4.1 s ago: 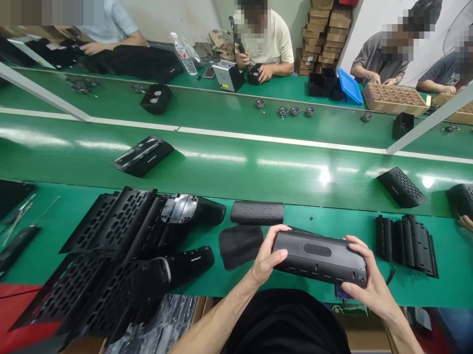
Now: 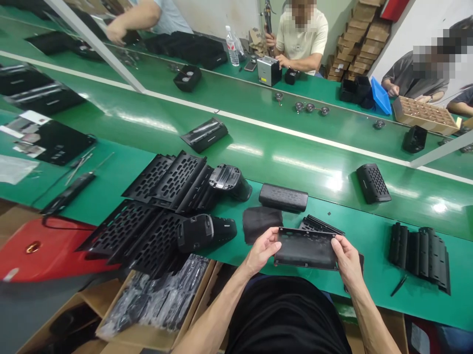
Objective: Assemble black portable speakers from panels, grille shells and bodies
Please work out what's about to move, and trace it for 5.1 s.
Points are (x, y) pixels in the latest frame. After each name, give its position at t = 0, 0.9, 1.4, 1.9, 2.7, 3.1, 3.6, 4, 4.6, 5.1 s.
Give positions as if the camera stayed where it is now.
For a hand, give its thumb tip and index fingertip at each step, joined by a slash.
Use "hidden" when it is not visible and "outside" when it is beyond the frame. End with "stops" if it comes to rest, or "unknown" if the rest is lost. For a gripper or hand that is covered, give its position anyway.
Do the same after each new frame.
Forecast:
black speaker body: (207, 231) (207, 231) (207, 231) (210, 222) (315, 247) (318, 245) (316, 228) (322, 206) (339, 220) (342, 218)
black perforated grille shell: (306, 249) (280, 254) (241, 298) (257, 272) (278, 237) (296, 250) (304, 234) hidden hidden hidden
black mesh fabric sheet: (306, 251) (280, 255) (242, 298) (257, 272) (278, 237) hidden hidden hidden hidden hidden
left hand: (281, 243)/(285, 231) (247, 269)/(251, 244) (226, 264)/(248, 269) unknown
right hand: (332, 239)/(330, 239) (304, 232)/(304, 233) (251, 243)/(251, 249) (210, 241)/(216, 207) (323, 233)/(322, 214) (315, 229)/(337, 199) (322, 219)/(335, 191) (323, 237)/(358, 214) (352, 252)/(377, 217) (356, 246)/(384, 213)

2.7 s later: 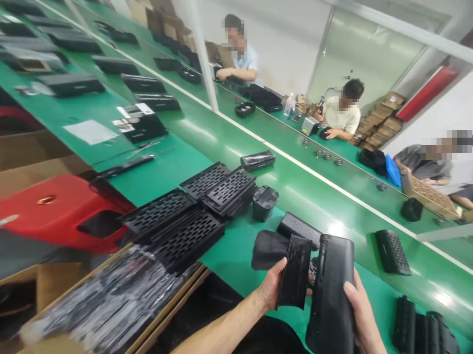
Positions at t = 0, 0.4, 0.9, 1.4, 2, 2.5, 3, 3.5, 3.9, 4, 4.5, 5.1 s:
black speaker body: (333, 293) (335, 292) (339, 273) (352, 252) (370, 268) (372, 268) (371, 280) (356, 281) (354, 283) (354, 287) (340, 297) (341, 308)
black perforated grille shell: (296, 271) (314, 290) (323, 276) hidden hidden hidden hidden hidden hidden hidden (335, 308) (340, 311)
left hand: (285, 257)/(308, 267) (316, 268)/(332, 270) (324, 256)/(335, 255) (336, 243)/(339, 229) (339, 254)/(353, 206) (339, 257)/(342, 212) (334, 254)/(346, 256) (336, 279)/(331, 243) (338, 273)/(331, 243) (336, 277)/(329, 244) (323, 272)/(320, 253) (324, 284)/(319, 260)
right hand: (346, 279)/(339, 261) (336, 273)/(356, 250) (345, 265)/(356, 241) (346, 283)/(381, 270) (376, 306)/(398, 277) (380, 301)/(405, 275) (363, 289)/(373, 254) (370, 307)/(386, 272) (374, 308)/(380, 282) (373, 316)/(380, 284) (371, 306)/(362, 291) (370, 313)/(359, 304)

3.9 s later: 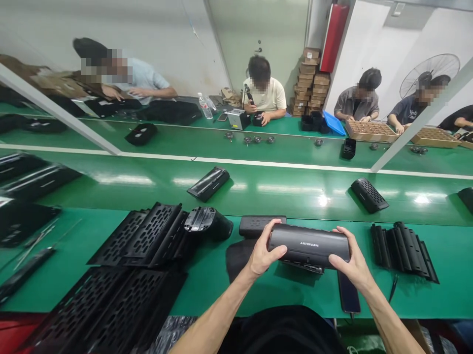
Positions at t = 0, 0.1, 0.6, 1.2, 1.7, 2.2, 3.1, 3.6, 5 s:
black speaker body: (308, 245) (309, 247) (305, 258) (310, 264) (314, 264) (339, 258) (338, 222) (314, 237) hidden
black perforated grille shell: hidden hidden (303, 268) (310, 266) (314, 264) hidden hidden (315, 236) hidden
left hand: (285, 247)/(281, 222) (284, 252)/(282, 223) (281, 251)/(283, 233) (287, 261)/(286, 239) (291, 270)/(289, 238) (310, 235)/(308, 220) (288, 237)/(290, 235) (309, 217)/(310, 213) (255, 264)/(256, 270)
right hand: (330, 255)/(337, 228) (331, 261)/(339, 228) (333, 252)/(333, 241) (337, 257)/(335, 251) (347, 266)/(341, 258) (356, 262)/(347, 246) (338, 230)/(350, 214) (338, 239)/(319, 237) unknown

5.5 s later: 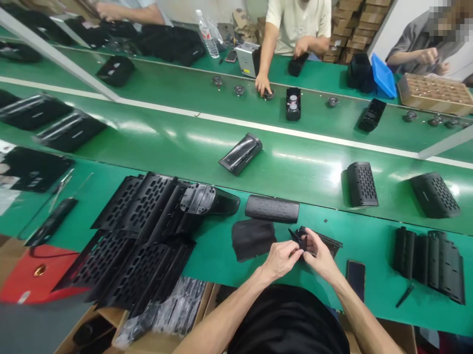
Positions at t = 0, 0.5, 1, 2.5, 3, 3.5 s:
black perforated grille shell: (324, 247) (324, 247) (324, 247) (300, 267) (288, 271) (275, 272)
black mesh fabric sheet: (303, 244) (313, 250) (316, 251) (298, 274) (282, 280) (266, 282)
left hand: (300, 250)/(298, 256) (296, 242)/(296, 240) (300, 241)/(294, 235) (283, 266)/(285, 241) (268, 260)/(276, 249) (252, 263)/(263, 250)
right hand: (303, 252)/(303, 234) (325, 252)/(326, 248) (331, 251)/(333, 254) (325, 259)/(328, 256) (314, 258)/(320, 255) (301, 253)/(309, 250)

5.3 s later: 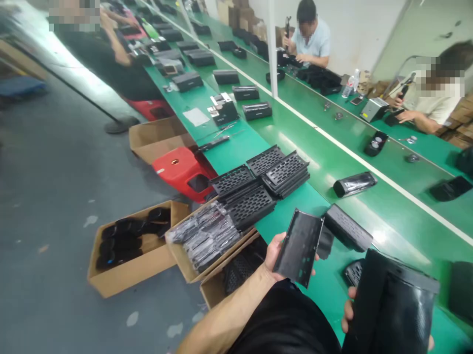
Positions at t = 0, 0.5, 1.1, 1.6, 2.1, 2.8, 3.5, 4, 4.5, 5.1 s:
black speaker body: (392, 305) (411, 348) (402, 319) (389, 309) (387, 301) (399, 285) (400, 290) (396, 287) (383, 283) (384, 306)
black perforated grille shell: (299, 248) (345, 270) (368, 299) (362, 294) (363, 271) hidden hidden hidden hidden hidden
black mesh fabric sheet: (299, 248) (345, 270) hidden hidden hidden hidden hidden hidden hidden hidden
left hand: (287, 232)/(316, 242) (333, 246)/(360, 270) (373, 287)/(396, 285) (371, 281)/(389, 275) (374, 280)/(384, 273) (372, 261)/(381, 215) (372, 266)/(381, 230) (370, 258)/(374, 226) (355, 261)/(362, 262) (362, 288)/(366, 252)
right hand: (434, 331)/(357, 288) outside/(420, 326) (401, 317)/(441, 290) (387, 305)/(421, 278) (386, 302)/(412, 273) (395, 324)/(430, 314) (417, 331)/(445, 312) (414, 337)/(437, 309) unknown

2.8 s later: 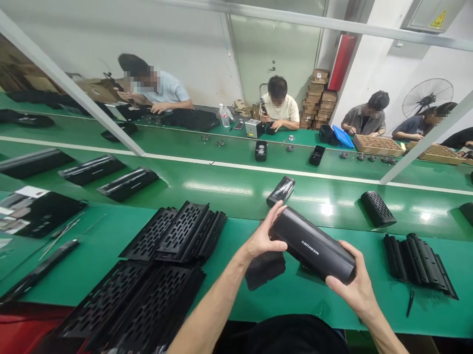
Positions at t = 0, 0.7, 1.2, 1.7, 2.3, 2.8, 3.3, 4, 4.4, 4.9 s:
black speaker body: (313, 245) (314, 248) (312, 248) (316, 248) (318, 267) (314, 278) (315, 311) (316, 310) (320, 306) (351, 280)
left hand: (287, 246)/(282, 204) (286, 251)/(286, 216) (284, 245)/(282, 216) (290, 251)/(300, 245) (296, 272)/(291, 238) (286, 275)/(286, 244) (289, 313)/(285, 274) (290, 308)/(288, 275) (294, 298)/(292, 267) (317, 250)/(311, 232)
right hand: (328, 273)/(341, 244) (338, 264)/(346, 234) (336, 270)/(342, 237) unknown

